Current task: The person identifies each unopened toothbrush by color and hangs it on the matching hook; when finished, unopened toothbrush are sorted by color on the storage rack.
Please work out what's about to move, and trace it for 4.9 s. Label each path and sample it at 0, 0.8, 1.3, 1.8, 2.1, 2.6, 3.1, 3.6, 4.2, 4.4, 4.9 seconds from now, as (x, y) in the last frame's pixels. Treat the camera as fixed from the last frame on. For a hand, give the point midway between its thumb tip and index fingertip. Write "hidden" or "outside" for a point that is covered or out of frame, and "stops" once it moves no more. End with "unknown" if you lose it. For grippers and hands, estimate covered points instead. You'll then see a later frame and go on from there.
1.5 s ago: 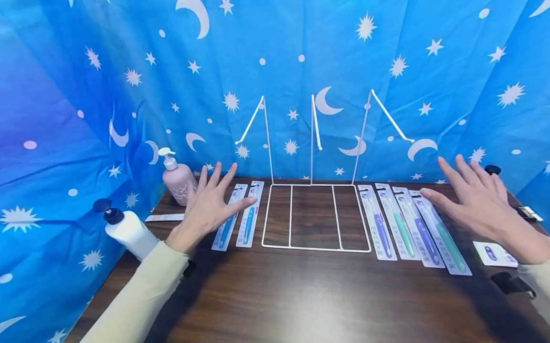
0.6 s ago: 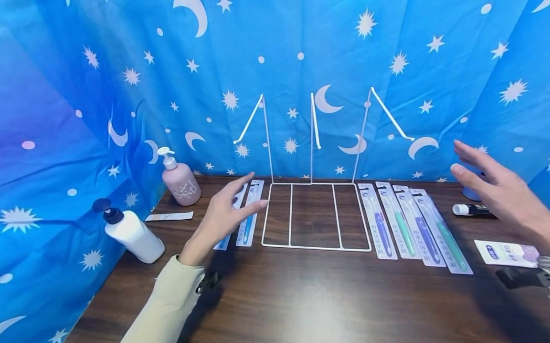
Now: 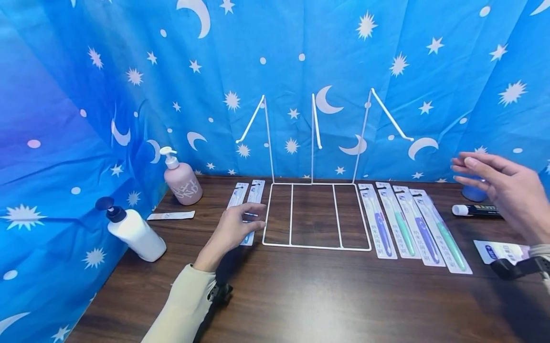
green toothbrush in blister pack: (444, 233) (444, 233) (444, 233) (443, 233) (444, 232) (450, 226) (451, 209) (438, 193) (412, 194) (408, 194) (397, 183)
left hand: (268, 215) (269, 228) stops

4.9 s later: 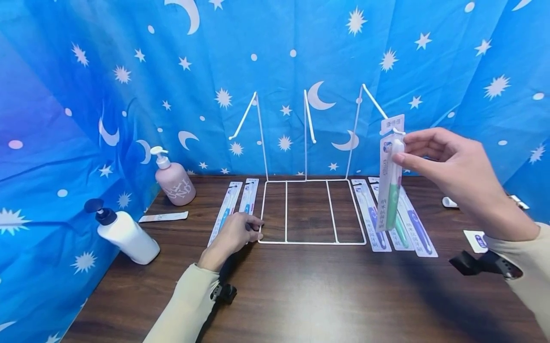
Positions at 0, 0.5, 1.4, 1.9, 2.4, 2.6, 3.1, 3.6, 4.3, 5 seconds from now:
green toothbrush in blister pack: (389, 176) (380, 160) (364, 142) stops
green toothbrush in blister pack: (397, 225) (397, 225) (397, 225) (397, 225) (397, 225) (397, 225) (397, 225) (395, 213) (392, 213) (402, 204)
right hand: (403, 152) (395, 139) (380, 123) (402, 137) (409, 152) (406, 155) (389, 172) (386, 182) (385, 189) (395, 171)

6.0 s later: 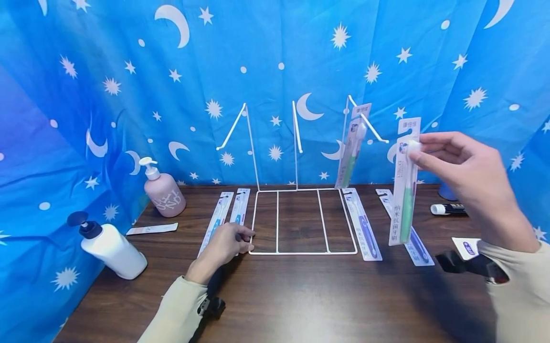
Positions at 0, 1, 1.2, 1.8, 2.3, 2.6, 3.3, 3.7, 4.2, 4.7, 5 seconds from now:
green toothbrush in blister pack: (405, 183) (384, 189) (380, 189) (369, 176) (357, 161) stops
purple toothbrush in blister pack: (413, 239) (413, 239) (413, 239) (413, 239) (413, 239) (413, 239) (413, 239) (413, 239) (413, 239) (402, 229) (403, 228)
right hand: (417, 151) (398, 160) (393, 161) (382, 150) (374, 138) (373, 138) (396, 149) (403, 161) (398, 183) (397, 198) (398, 201)

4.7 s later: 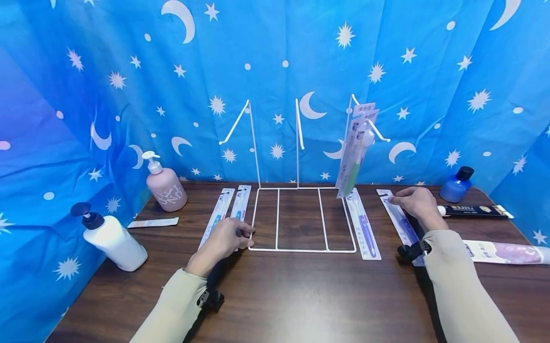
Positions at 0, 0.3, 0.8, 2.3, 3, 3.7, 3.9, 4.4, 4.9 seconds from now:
purple toothbrush in blister pack: (403, 226) (403, 226) (406, 220) (402, 179) (414, 180) (340, 203) (324, 206) (310, 200) (308, 193)
right hand: (397, 199) (399, 202) (404, 193) (420, 152) (435, 143) (349, 172) (333, 173) (317, 168) (312, 164)

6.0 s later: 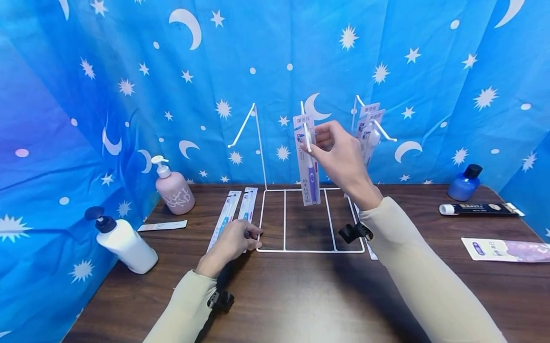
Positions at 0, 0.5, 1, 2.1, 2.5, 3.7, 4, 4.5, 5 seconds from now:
purple toothbrush in blister pack: (308, 162) (305, 158) (310, 151) stops
purple toothbrush in blister pack: (371, 250) (371, 250) (371, 250) (371, 250) (371, 250) (372, 223) (373, 223) (380, 217) (393, 197)
right hand: (313, 139) (311, 136) (323, 154) (397, 162) (379, 176) (368, 197) (371, 197) (379, 189) (397, 168)

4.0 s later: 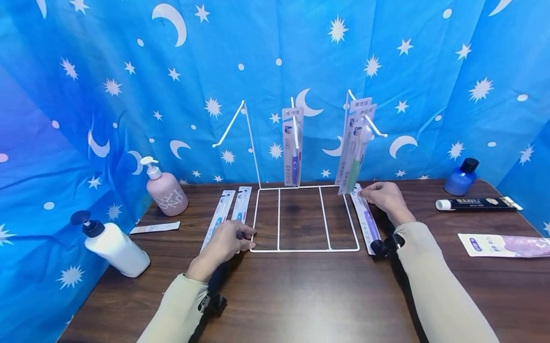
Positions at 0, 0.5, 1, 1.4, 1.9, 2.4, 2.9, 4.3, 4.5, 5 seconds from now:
purple toothbrush in blister pack: (366, 221) (373, 215) (384, 195) (389, 177) (404, 157) (386, 167) (311, 197) (298, 185) (296, 179) (293, 164)
right hand: (366, 194) (374, 186) (392, 164) (402, 149) (422, 129) (410, 131) (322, 167) (305, 163) (304, 157) (304, 148)

